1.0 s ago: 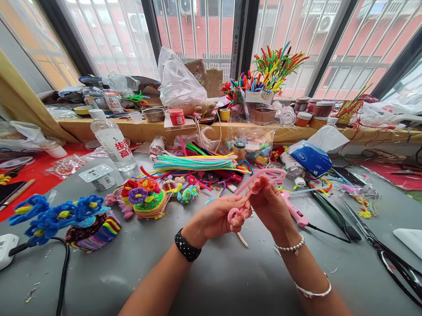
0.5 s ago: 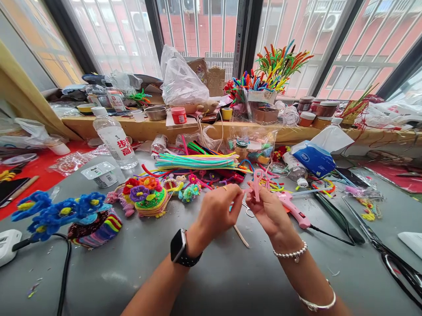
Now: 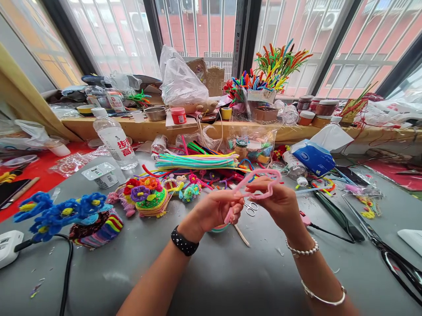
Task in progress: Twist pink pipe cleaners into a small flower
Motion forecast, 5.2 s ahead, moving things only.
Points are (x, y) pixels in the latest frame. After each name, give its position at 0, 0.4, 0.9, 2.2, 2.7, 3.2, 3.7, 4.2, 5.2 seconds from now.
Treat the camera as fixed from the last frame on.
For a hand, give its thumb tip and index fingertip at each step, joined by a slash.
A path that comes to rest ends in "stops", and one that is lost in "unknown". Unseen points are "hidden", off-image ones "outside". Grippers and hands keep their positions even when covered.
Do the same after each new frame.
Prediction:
pink pipe cleaner: (251, 183) (250, 185) (254, 173) (264, 172) (267, 177) (255, 170) (237, 197) (243, 186) (267, 216)
left hand: (240, 198)/(239, 204) (243, 202)/(243, 209) (251, 194)/(244, 203) (253, 197)/(247, 199) (252, 196)/(246, 197) (237, 189)/(248, 184) (234, 192)/(241, 191) (241, 191)/(244, 189) (250, 193)/(240, 192)
right hand: (248, 198)/(247, 192) (256, 202)/(257, 199) (258, 180)/(260, 182) (282, 171)/(282, 168) (245, 188)/(245, 191) (244, 189)/(243, 191) (242, 199)/(240, 202) (247, 190)/(246, 194) (248, 188)/(247, 188)

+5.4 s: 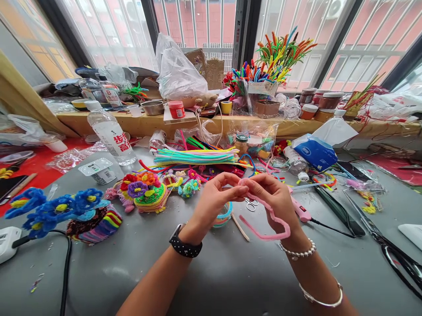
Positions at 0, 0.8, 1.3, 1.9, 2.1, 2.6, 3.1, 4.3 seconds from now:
pink pipe cleaner: (265, 211) (259, 208) (255, 210) (243, 206) (245, 208) (250, 207) (240, 206) (251, 208)
left hand: (250, 188)/(241, 184) (249, 186)/(241, 184) (252, 188)/(241, 193) (244, 180)/(243, 183) (243, 180)/(242, 187) (245, 182)/(244, 180) (240, 188)/(247, 186) (248, 191)/(245, 187)
right hand: (247, 183)/(245, 185) (249, 182)/(248, 186) (253, 180)/(248, 187) (251, 185)/(250, 187) (249, 187)/(247, 187) (248, 186)/(247, 187) (245, 191)/(245, 192) (249, 184)/(245, 189)

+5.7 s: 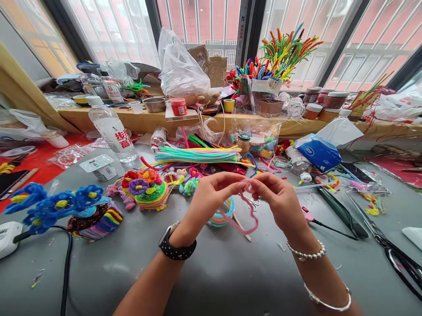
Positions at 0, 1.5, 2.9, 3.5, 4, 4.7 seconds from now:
pink pipe cleaner: (249, 205) (257, 206) (247, 182) (245, 181) (250, 190) (262, 224)
left hand: (247, 185)/(247, 180) (246, 181)/(247, 189) (247, 181)/(245, 181) (247, 180)/(244, 183) (248, 185)/(246, 186) (254, 203)/(250, 205)
right hand: (251, 182)/(250, 186) (252, 183)/(251, 186) (253, 186)/(243, 174) (253, 186)/(243, 170) (256, 183)/(246, 182) (250, 193)/(254, 206)

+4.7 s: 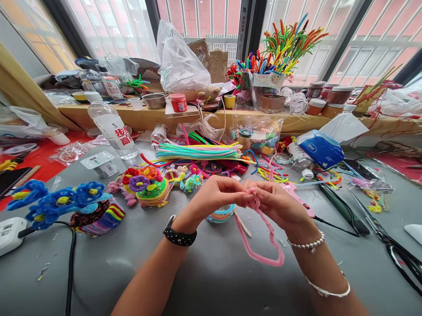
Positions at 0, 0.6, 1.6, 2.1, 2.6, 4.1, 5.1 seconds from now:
pink pipe cleaner: (262, 220) (263, 218) (248, 192) (249, 182) (250, 182) (255, 175) (252, 185)
left hand: (255, 200)/(250, 202) (256, 196)/(251, 200) (252, 183)/(247, 181) (253, 184)/(248, 180) (253, 184)/(249, 181) (242, 173)/(238, 174) (244, 175)/(244, 176)
right hand: (251, 190)/(255, 203) (254, 187)/(246, 190) (245, 186)/(247, 188) (247, 186)/(242, 186) (248, 188)/(245, 189) (277, 171)/(276, 176) (258, 175)/(256, 176)

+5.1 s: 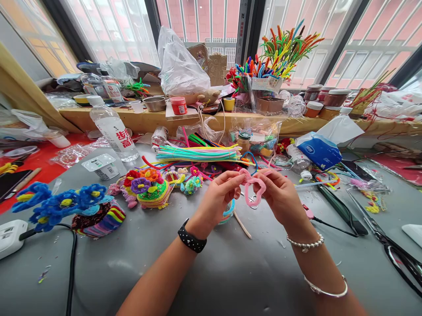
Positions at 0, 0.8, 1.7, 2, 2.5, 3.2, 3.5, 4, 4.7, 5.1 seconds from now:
pink pipe cleaner: (252, 186) (249, 180) (244, 187) (248, 188) (239, 184) (240, 185) (235, 176) (236, 180) (234, 176) (236, 176)
left hand: (244, 177)/(244, 177) (237, 173)/(238, 170) (244, 181)/(246, 177) (246, 184)/(245, 184) (240, 179)/(241, 188) (242, 180)/(241, 187) (232, 172)/(233, 171) (238, 174)/(237, 176) stops
right hand: (258, 177)/(255, 177) (254, 180)/(250, 167) (253, 180)/(244, 182) (252, 180)/(247, 185) (251, 183)/(249, 187) (251, 184)/(249, 189) (249, 181)/(244, 172) (244, 183)/(240, 186) (247, 182)/(244, 188) (241, 185)/(237, 179)

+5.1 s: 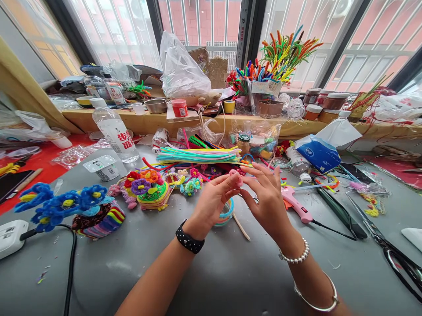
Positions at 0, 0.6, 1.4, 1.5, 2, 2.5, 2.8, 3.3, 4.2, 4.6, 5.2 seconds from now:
pink pipe cleaner: (235, 178) (242, 191) (238, 184) (238, 182) (239, 184) (241, 182) (246, 181) (249, 182) (250, 184) (255, 189) (250, 184)
left hand: (239, 175)/(238, 180) (243, 184)/(243, 195) (241, 179)/(241, 187) (240, 177)/(241, 185) (242, 177)/(242, 184) (246, 182)/(244, 177) (248, 183)/(250, 179) (253, 187)/(250, 179) (256, 190)/(251, 181) (258, 192)/(256, 187) (255, 187)/(250, 185)
right hand: (240, 187)/(236, 181) (248, 194)/(247, 200) (244, 190)/(247, 200) (244, 191)/(248, 201) (239, 194)/(240, 196) (249, 187)/(245, 190) (254, 183)/(247, 182) (258, 183)/(251, 185) (255, 180)/(255, 190) (259, 179)/(258, 190) (254, 184)/(251, 187)

